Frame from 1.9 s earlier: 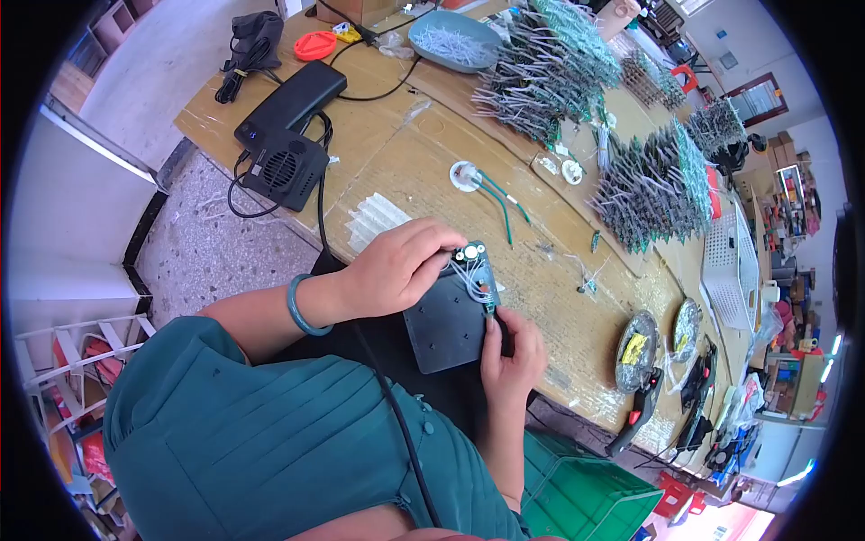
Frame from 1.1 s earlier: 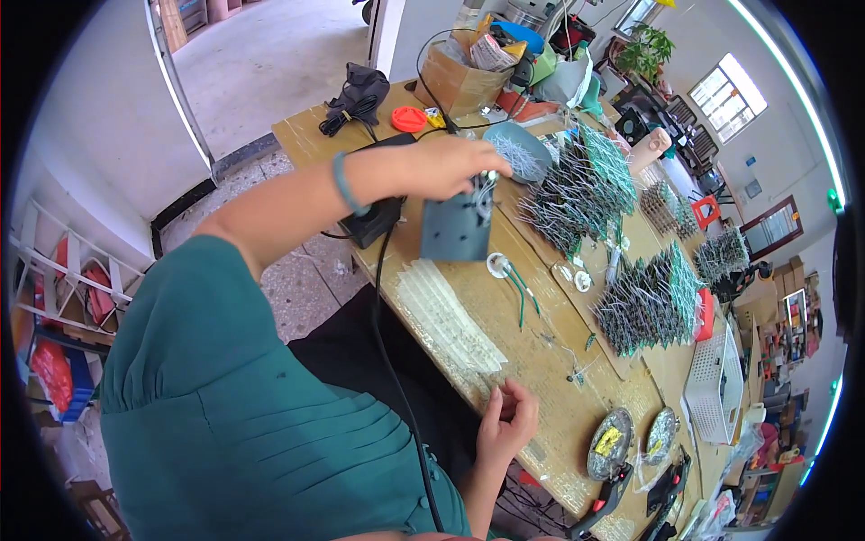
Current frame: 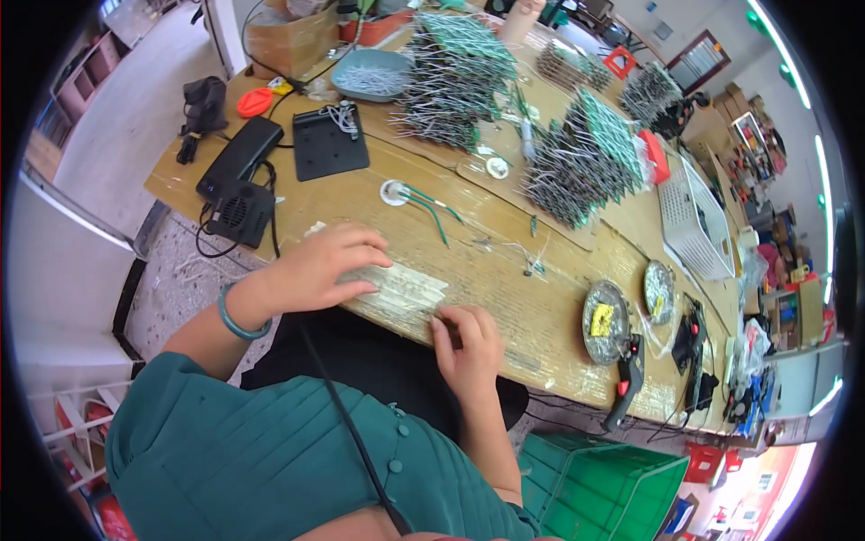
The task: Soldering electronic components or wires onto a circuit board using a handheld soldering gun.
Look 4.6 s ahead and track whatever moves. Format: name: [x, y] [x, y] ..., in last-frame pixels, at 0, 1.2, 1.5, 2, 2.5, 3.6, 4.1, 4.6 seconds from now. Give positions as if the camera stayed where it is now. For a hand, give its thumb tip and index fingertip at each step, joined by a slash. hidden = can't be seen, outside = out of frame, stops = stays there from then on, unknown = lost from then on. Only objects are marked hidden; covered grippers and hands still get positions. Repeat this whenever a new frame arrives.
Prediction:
small green circuit board: [538, 266] [537, 267] [537, 264] [534, 263] [439, 324] [420, 340] [426, 335] [419, 292]
small component with two white wires: [527, 272] [529, 273] [486, 287] stops
left hand: [370, 294]/[384, 266] [386, 294]/[402, 271] [387, 294]/[400, 271] [388, 293]/[399, 270] [422, 334]/[443, 310] [399, 337]/[406, 315] [406, 333]/[413, 311] [402, 294]/[424, 285]
right hand: [440, 320]/[448, 312] [530, 280]/[543, 284] [536, 277]/[547, 271] [540, 273]/[547, 273] [460, 327]/[465, 319] [437, 356]/[450, 332] [444, 349]/[448, 332] [523, 344]/[533, 320]

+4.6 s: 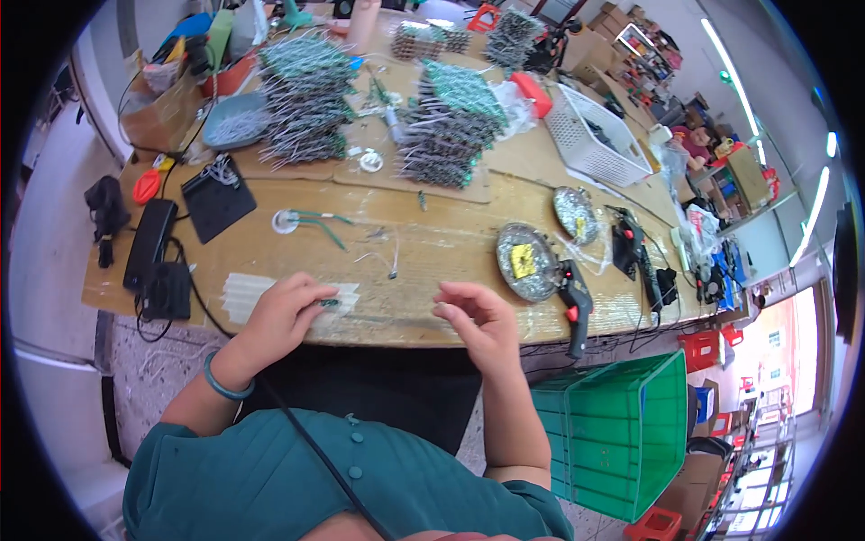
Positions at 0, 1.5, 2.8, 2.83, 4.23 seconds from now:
black plastic base with hinge: hidden hidden [579, 124] [541, 154] [316, 286]
small green circuit board: [328, 302] [307, 291] [318, 266] [320, 259] [291, 284]
left hand: [319, 309]/[333, 293] [296, 302]/[305, 285] [309, 279]/[307, 262] [307, 274]/[304, 255] [285, 300]/[289, 276]
right hand: [444, 311]/[444, 285] [586, 150]/[584, 150] [577, 215]/[586, 181] [546, 237]/[548, 203] [325, 341]/[328, 310]

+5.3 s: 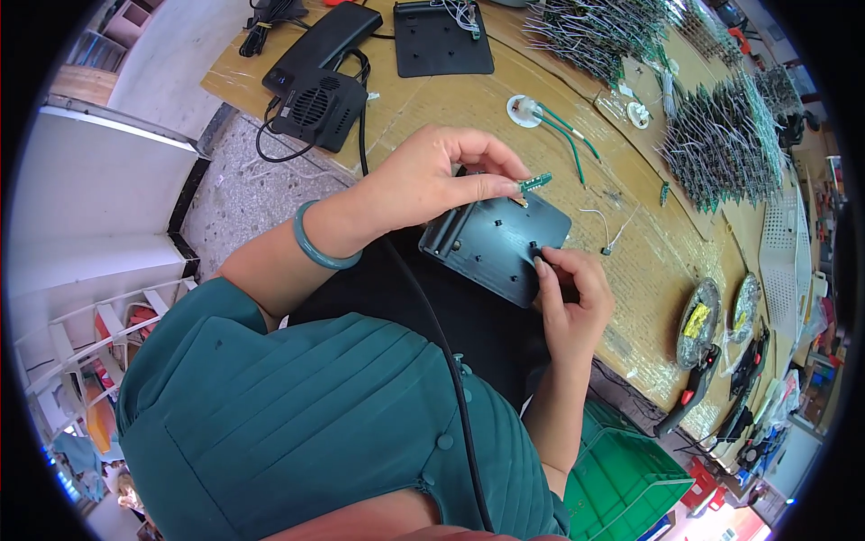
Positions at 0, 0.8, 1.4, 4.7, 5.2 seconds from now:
black plastic base with hinge: [497, 241] [514, 262] stops
small green circuit board: [535, 181] [505, 173] [548, 178] [574, 250] [576, 251]
black and red soldering gun: [699, 388] [699, 388] [725, 405] [629, 360] [629, 360]
left hand: [508, 191]/[521, 178] [488, 177]/[497, 162] [523, 194]/[525, 182] [542, 254]/[546, 243] [545, 254]/[549, 243]
right hand: [543, 266]/[551, 254] [656, 344]/[663, 340] [688, 405]/[699, 406] [588, 381]/[633, 349] [589, 379]/[623, 349]

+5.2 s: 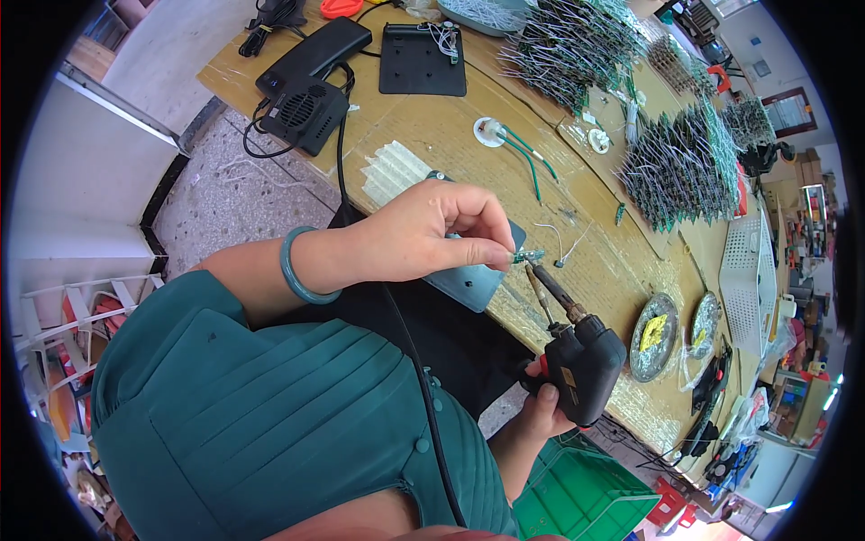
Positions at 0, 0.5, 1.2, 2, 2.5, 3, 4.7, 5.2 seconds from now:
small green circuit board: [527, 256] [527, 255] [531, 255] [529, 256] [497, 176] [465, 111] [527, 233] [526, 234]
black and red soldering gun: [581, 362] [584, 362] [582, 364] [588, 361] [595, 366] [610, 366] [590, 352] [583, 353]
left hand: [498, 257]/[503, 248] [498, 256]/[502, 247] [499, 257]/[504, 249] [500, 257]/[504, 248] [483, 178]/[485, 167] [438, 119]/[438, 112] [492, 235]/[501, 227] [491, 235]/[500, 228]
right hand: [542, 382]/[577, 356] [544, 382]/[581, 355] [543, 384]/[579, 355] [549, 381]/[589, 354] [557, 382]/[581, 348] [574, 384]/[597, 350] [539, 373]/[593, 344] [539, 371]/[582, 345]

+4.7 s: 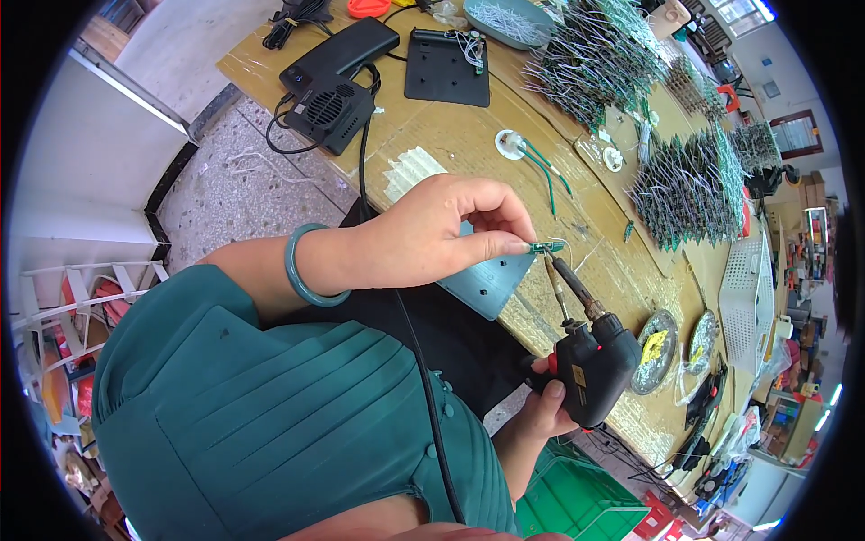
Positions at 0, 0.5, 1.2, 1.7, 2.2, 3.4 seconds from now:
small green circuit board: [546, 248] [545, 249] [545, 246] [478, 134] [485, 127] [546, 234]
black and red soldering gun: [595, 364] [589, 364] [590, 363] [605, 366] [619, 373] [599, 364]
left hand: [513, 247]/[521, 240] [512, 248]/[520, 241] [511, 249]/[519, 240] [462, 132]/[460, 126] [468, 134]/[467, 130] [520, 237]/[529, 228]
right hand: [546, 381]/[597, 356] [546, 380]/[587, 356] [545, 380]/[593, 354] [566, 377]/[597, 348] [576, 391]/[599, 359] [555, 384]/[593, 349]

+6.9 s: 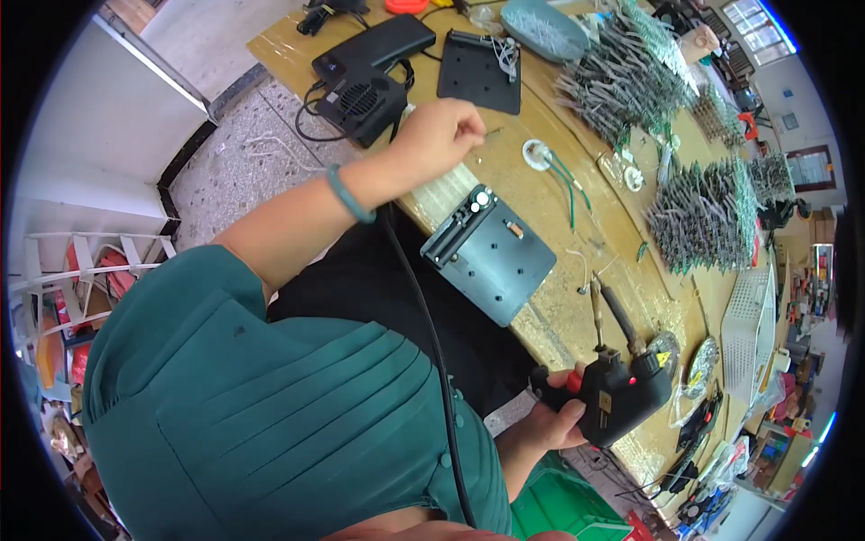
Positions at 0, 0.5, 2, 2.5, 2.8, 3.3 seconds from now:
small green circuit board: [492, 133] [491, 129] [542, 205] [541, 201] [540, 199] [477, 137]
black and red soldering gun: [620, 392] [625, 404] [590, 324] [594, 326] [593, 322] [621, 349]
left hand: [489, 139]/[488, 134] [486, 125]/[483, 120] [512, 207]/[552, 177] unknown
right hand: [573, 404]/[604, 370] [584, 411]/[606, 376] [544, 339]/[585, 328] [546, 340]/[590, 329] [547, 339]/[590, 327] [576, 357]/[606, 333]

